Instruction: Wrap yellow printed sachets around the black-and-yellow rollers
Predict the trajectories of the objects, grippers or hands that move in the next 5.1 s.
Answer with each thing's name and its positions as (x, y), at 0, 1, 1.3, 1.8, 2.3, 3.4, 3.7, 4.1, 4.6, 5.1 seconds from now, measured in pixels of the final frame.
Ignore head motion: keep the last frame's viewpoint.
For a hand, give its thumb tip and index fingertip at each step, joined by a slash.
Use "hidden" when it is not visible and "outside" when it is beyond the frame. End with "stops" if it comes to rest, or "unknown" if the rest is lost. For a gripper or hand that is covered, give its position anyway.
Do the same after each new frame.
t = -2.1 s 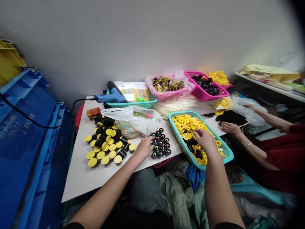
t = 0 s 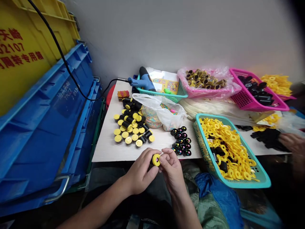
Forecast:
black bead-filled tube: (153, 160) (161, 165) (159, 165) (139, 122) hidden hidden hidden hidden hidden hidden
yellow flip cap: (156, 160) (165, 169) (163, 167) (139, 117) hidden hidden hidden hidden hidden hidden
black bead-filled tube: hidden (173, 150) (173, 150) (173, 150) (173, 150) (161, 157) (159, 160) (158, 160) (163, 167) (159, 161)
yellow flip cap: hidden hidden hidden hidden hidden (181, 154) (163, 160) (160, 158) (167, 168) (163, 163)
left hand: (157, 166)/(162, 156) (163, 177)/(166, 155) (160, 174)/(165, 153) (146, 128)/(148, 124) (172, 152)/(177, 144) (161, 162)/(166, 154) (160, 164)/(166, 157) (160, 162)/(164, 152) (166, 173)/(173, 163) (159, 166)/(160, 150)
right hand: (160, 158)/(163, 152) (171, 170)/(155, 157) (165, 169)/(154, 158) (212, 146)/(211, 145) (215, 146)/(214, 147) (184, 155)/(184, 154) (168, 156)/(170, 161) (164, 157)/(167, 162) (169, 163)/(161, 160) (165, 168)/(158, 162)

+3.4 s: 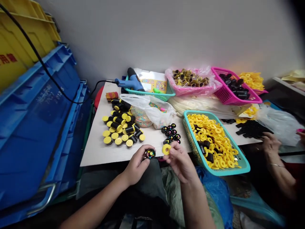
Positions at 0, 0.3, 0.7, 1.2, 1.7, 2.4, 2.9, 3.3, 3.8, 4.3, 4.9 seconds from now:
black bead-filled tube: (149, 154) (147, 157) (146, 157) (150, 164) (146, 158) (147, 160) (145, 158) (132, 124) hidden hidden hidden
yellow flip cap: (166, 149) (150, 156) (148, 155) (153, 164) (149, 159) (150, 160) (148, 156) (136, 121) hidden hidden hidden
black bead-filled tube: hidden hidden hidden hidden hidden hidden (167, 142) (167, 142) (167, 142) (166, 141) (153, 157)
yellow flip cap: hidden hidden hidden hidden hidden hidden hidden hidden hidden (231, 134) (161, 156)
left hand: (148, 158)/(153, 150) (147, 161)/(153, 154) (147, 159)/(151, 149) (153, 168)/(157, 157) (144, 162)/(145, 147) (149, 168)/(151, 150) (147, 160)/(149, 145) (136, 126)/(136, 118) (141, 120)/(137, 110) (167, 144)/(169, 139) (156, 161)/(160, 152)
right hand: (169, 149)/(170, 149) (154, 152)/(157, 157) (151, 154)/(154, 158) (155, 159)/(148, 157) (151, 164)/(146, 159) (153, 161)/(144, 159) (158, 156)/(148, 151) (190, 149)/(185, 145) (203, 134)/(202, 130) (224, 133)/(224, 134) (164, 155)/(163, 150)

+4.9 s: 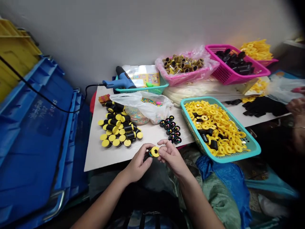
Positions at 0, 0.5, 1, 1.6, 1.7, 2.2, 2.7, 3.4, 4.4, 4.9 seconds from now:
black bead-filled tube: (149, 153) (143, 159) (144, 161) (148, 156) (143, 153) (133, 151) (119, 123) hidden hidden hidden
yellow flip cap: (155, 151) (144, 160) (145, 163) (151, 156) (144, 149) (133, 145) hidden hidden hidden hidden
black bead-filled tube: hidden hidden hidden hidden hidden hidden (169, 142) (167, 142) (154, 151) (154, 151)
left hand: (151, 157)/(155, 148) (144, 165)/(146, 152) (144, 168)/(143, 152) (150, 160)/(150, 148) (142, 150)/(146, 146) (126, 138)/(133, 143) (125, 122)/(125, 119) (168, 147)/(168, 141) (150, 158)/(155, 147) (149, 157)/(155, 149)
right hand: (158, 151)/(158, 145) (149, 158)/(145, 151) (154, 155)/(140, 155) (161, 150)/(142, 154) (161, 149)/(141, 156) (167, 148)/(162, 147) (197, 129)/(198, 129) (204, 124)/(203, 124) (196, 125)/(197, 126) (176, 138)/(171, 132)

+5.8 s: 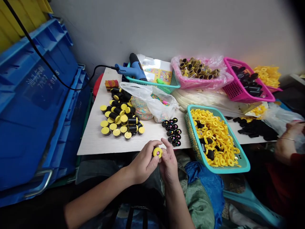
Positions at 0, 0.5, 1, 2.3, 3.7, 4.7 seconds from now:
black bead-filled tube: (155, 153) (158, 162) (154, 157) (127, 112) hidden hidden
yellow flip cap: (158, 153) (162, 163) (159, 160) (134, 111) hidden hidden
black bead-filled tube: hidden hidden hidden (176, 140) (168, 155) (155, 156)
left hand: (158, 158)/(163, 145) (160, 169)/(169, 155) unknown
right hand: (165, 152)/(162, 141) (167, 158)/(153, 152) (177, 159)/(152, 151) (190, 136)/(187, 131) (210, 142)/(209, 141) (162, 155)/(166, 142)

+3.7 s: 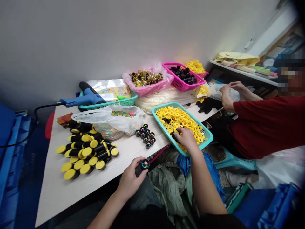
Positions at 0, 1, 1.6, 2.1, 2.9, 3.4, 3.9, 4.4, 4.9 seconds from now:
black bead-filled tube: (144, 165) (124, 176) (125, 181) (130, 178) (127, 177) (127, 175) (90, 132) hidden hidden
yellow flip cap: hidden (126, 175) (123, 186) (133, 180) (130, 176) (131, 175) hidden hidden hidden
black bead-filled tube: hidden hidden hidden hidden hidden (137, 134) (137, 134) (138, 133) (122, 142)
left hand: (145, 170)/(145, 160) (124, 183)/(127, 163) (126, 190)/(126, 173) (133, 187)/(126, 165) (132, 183)/(122, 163) (132, 186)/(131, 164) (96, 132)/(94, 128) (139, 137)/(140, 130) (123, 146)/(126, 136)
right hand: (175, 134)/(176, 132) (129, 171)/(131, 155) (124, 182)/(123, 177) (137, 177)/(122, 173) (129, 173)/(124, 173) (131, 174)/(121, 171) (178, 130)/(179, 127) (161, 116)/(161, 113) (169, 118)/(170, 120)

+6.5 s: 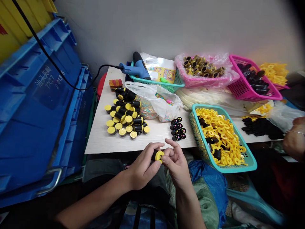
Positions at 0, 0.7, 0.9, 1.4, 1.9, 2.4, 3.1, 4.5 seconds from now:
black bead-filled tube: (155, 156) (159, 160) (161, 160) (160, 156) (131, 105) (122, 92) hidden hidden
yellow flip cap: (159, 156) (163, 163) (166, 164) (166, 159) (137, 103) hidden hidden hidden
black bead-filled tube: hidden hidden hidden hidden (177, 121) (177, 121) (177, 122) (165, 152)
left hand: (159, 162)/(164, 147) (162, 172)/(166, 154) (164, 174)/(165, 149) (165, 167)/(168, 147) (139, 106)/(138, 98) (123, 93)/(125, 91) (172, 128)/(177, 125) (167, 157)/(173, 148)
right hand: (162, 156)/(166, 141) (174, 158)/(156, 154) (181, 158)/(154, 152) (170, 160)/(158, 150) (177, 146)/(171, 139) (212, 132)/(211, 129) (219, 132)/(213, 125) (177, 158)/(176, 155)

